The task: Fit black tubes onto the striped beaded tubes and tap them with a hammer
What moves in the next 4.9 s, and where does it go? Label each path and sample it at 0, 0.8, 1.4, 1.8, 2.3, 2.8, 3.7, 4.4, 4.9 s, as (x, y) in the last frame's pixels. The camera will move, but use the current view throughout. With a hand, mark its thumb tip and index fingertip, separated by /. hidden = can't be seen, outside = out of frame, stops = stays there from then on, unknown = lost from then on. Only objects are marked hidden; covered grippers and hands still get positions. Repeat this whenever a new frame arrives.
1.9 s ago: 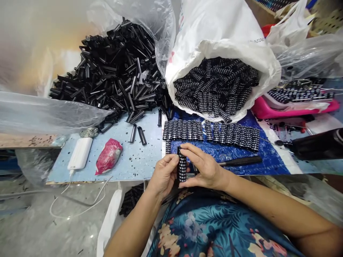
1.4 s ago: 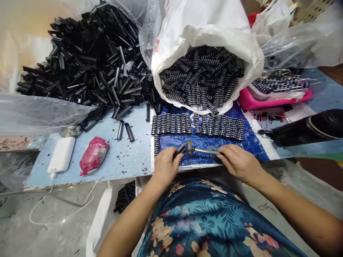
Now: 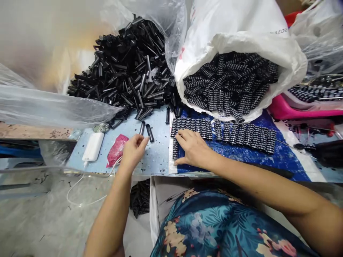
small hammer: (241, 163) (242, 164) (242, 164) (242, 164) (242, 164) (225, 149) (244, 164) stops
striped beaded tube: (175, 149) (170, 157) (182, 184) (199, 178) (201, 162) (191, 148) hidden hidden hidden
black tube: (142, 129) (163, 148) (183, 167) (191, 166) (194, 157) (190, 146) hidden hidden hidden
black tube: (150, 133) (150, 133) (150, 133) (150, 133) (150, 133) (150, 133) (150, 133) (144, 127) (210, 148)
striped beaded tube: (218, 130) (218, 130) (218, 130) (218, 130) (218, 130) (218, 130) (218, 130) (219, 128) (211, 160)
right hand: (175, 164)/(175, 138) (177, 171)/(167, 145) (191, 192)/(188, 164) (199, 191)/(199, 157) (215, 180)/(218, 149) (226, 153)/(223, 152) (223, 150)/(224, 131) (217, 141)/(217, 114) (210, 177)/(221, 144)

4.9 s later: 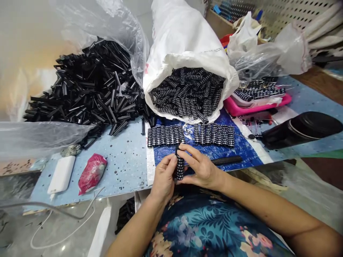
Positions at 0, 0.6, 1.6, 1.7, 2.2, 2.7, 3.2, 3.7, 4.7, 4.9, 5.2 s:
small hammer: (215, 162) (206, 165) (198, 164) (204, 160) (207, 160) (207, 160) (207, 160) (207, 160) (194, 160) (190, 173) (205, 161)
black tube: (177, 155) (165, 156) (157, 167) (137, 196) hidden hidden hidden hidden hidden hidden hidden
striped beaded tube: (180, 166) (163, 159) (154, 168) (135, 196) hidden hidden hidden hidden hidden hidden hidden
black tube: (143, 126) (143, 126) (143, 126) (143, 126) (143, 126) (139, 130) (168, 153) (177, 161) (170, 153) (170, 154) (140, 192)
striped beaded tube: (182, 133) (182, 133) (182, 133) (182, 133) (183, 134) (195, 151) (187, 159) (181, 167) (168, 155) (167, 155) (138, 192)
left hand: (178, 157)/(179, 156) (170, 159)/(167, 158) (157, 175)/(149, 174) (140, 200)/(134, 196) (139, 131)/(138, 134) (139, 135)/(139, 133) (173, 152)/(172, 153) (181, 157)/(181, 154) (174, 162)/(165, 159) (175, 161)/(166, 158) (145, 197)/(138, 190)
right hand: (179, 183)/(179, 152) (200, 170)/(198, 159) (200, 167)/(196, 163) (203, 164)/(200, 158) (184, 146)/(176, 125) (195, 166)/(189, 145) (185, 180)/(183, 154) (183, 177)/(180, 155) (195, 164)/(189, 159) (191, 174)/(187, 170) (203, 163)/(200, 157)

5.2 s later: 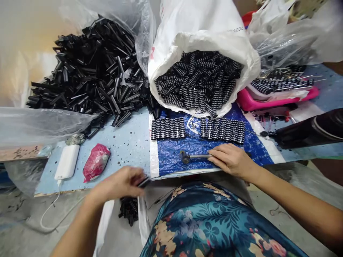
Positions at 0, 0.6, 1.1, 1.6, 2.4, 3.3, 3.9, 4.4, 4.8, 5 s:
small hammer: (212, 156) (215, 159) (215, 159) (215, 159) (215, 159) (214, 160) (197, 159) (211, 155) stops
striped beaded tube: (183, 128) (182, 127) (204, 148) (186, 164) (186, 167) (168, 151) (170, 149) (139, 187) hidden hidden
black tube: hidden hidden (111, 120) (169, 148) (175, 153) (171, 146) (173, 148) (141, 187) hidden hidden
left hand: (148, 189)/(142, 181) (120, 119)/(117, 119) (119, 123)/(118, 123) (173, 150)/(166, 145) (175, 144)/(176, 144) (177, 150)/(175, 145) (178, 156)/(169, 152) (144, 193)/(137, 187) (133, 148)/(132, 149) (112, 128)/(109, 127)
right hand: (210, 158)/(207, 152) (184, 140)/(180, 116) (202, 161)/(201, 133) (183, 184)/(182, 146) (186, 184)/(188, 147) (208, 162)/(206, 152) (196, 163)/(190, 158) (206, 158)/(204, 152) (178, 141)/(172, 118) (178, 141)/(173, 117)

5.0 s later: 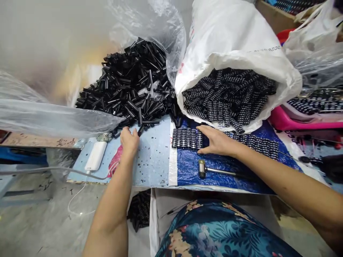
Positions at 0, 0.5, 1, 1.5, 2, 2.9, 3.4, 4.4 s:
small hammer: (230, 173) (230, 173) (230, 173) (236, 174) (219, 167) (233, 174) stops
striped beaded tube: (199, 139) (217, 162) (210, 174) (188, 162) (185, 160) hidden hidden hidden
black tube: hidden (150, 143) (204, 164) (191, 159) (188, 158) hidden hidden hidden
striped beaded tube: (194, 138) (194, 138) (194, 138) (194, 138) (194, 138) (194, 138) (206, 158) (209, 180)
black tube: hidden (160, 151) (160, 151) (160, 151) (160, 151) (159, 152) (163, 153) (201, 167)
left hand: (139, 131)/(135, 130) (152, 145)/(150, 143) (208, 165)/(205, 163) (197, 163)/(193, 160) (196, 167)/(187, 163) (156, 156)/(158, 151) (166, 156)/(161, 164) (198, 160)/(201, 167)
right hand: (200, 152)/(197, 128) (215, 177)/(221, 146) (207, 190)/(216, 160) (232, 175)/(231, 169) (222, 173)/(218, 168) (197, 155)/(194, 129) (203, 169)/(202, 141) (207, 195)/(209, 163)

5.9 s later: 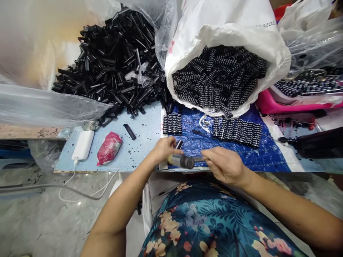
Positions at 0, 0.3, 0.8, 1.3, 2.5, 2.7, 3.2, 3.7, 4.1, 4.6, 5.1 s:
small hammer: (205, 158) (207, 161) (222, 154) (222, 154) (222, 154) (222, 154) (215, 148) (200, 163) (215, 154) stops
black tube: (130, 131) (130, 131) (130, 131) (130, 131) (188, 151) (188, 151) (179, 144) (177, 144) (129, 197) hidden hidden
striped beaded tube: (180, 124) (180, 124) (180, 124) (182, 125) (192, 158) (191, 157) (176, 146) (174, 144) (129, 200) hidden hidden
striped beaded tube: (175, 124) (175, 124) (175, 124) (175, 124) (175, 124) (175, 124) (175, 124) (175, 124) (175, 124) (178, 124) (214, 140)
right hand: (206, 161)/(198, 155) (208, 163)/(203, 158) (179, 140)/(178, 113) (180, 136)/(179, 117) (193, 178)/(192, 143) (197, 177)/(199, 142) (215, 152)/(208, 147) (201, 165)/(197, 161) (198, 150)/(196, 134) (178, 139)/(175, 113) (209, 155)/(215, 124)

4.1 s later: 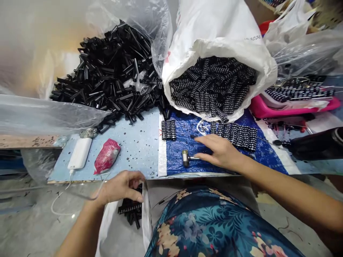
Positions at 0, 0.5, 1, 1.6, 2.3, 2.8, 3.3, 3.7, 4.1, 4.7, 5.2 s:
small hammer: (209, 158) (209, 158) (209, 158) (209, 158) (215, 158) (202, 160) (211, 158) stops
striped beaded tube: (173, 129) (176, 130) (211, 145) (189, 162) (172, 154) (173, 151) (142, 186) hidden hidden hidden hidden
black tube: hidden hidden (158, 101) (184, 151) (175, 151) (176, 150) (144, 185) hidden hidden hidden hidden
striped beaded tube: (168, 130) (168, 130) (168, 130) (168, 130) (168, 130) (168, 130) (168, 130) (168, 130) (187, 136) (198, 154) (216, 143)
black tube: hidden hidden (166, 114) (166, 114) (166, 114) (166, 114) (166, 114) (166, 114) (167, 111) (163, 109) (193, 139)
left hand: (143, 199)/(144, 185) (162, 115)/(160, 119) (158, 108)/(157, 107) (189, 152)/(190, 148) (178, 155)/(176, 151) (181, 159)/(171, 154) (149, 193)/(144, 183) (157, 140)/(154, 145) (168, 111)/(165, 111) (167, 108)/(162, 109) (186, 134)/(185, 137)
right hand: (196, 155)/(194, 140) (176, 144)/(173, 119) (208, 160)/(212, 129) (188, 178)/(193, 147) (215, 160)/(213, 157) (203, 164)/(197, 159) (210, 161)/(207, 155) (171, 144)/(166, 118) (184, 148)/(180, 124) (200, 173)/(199, 137) (217, 164)/(224, 126)

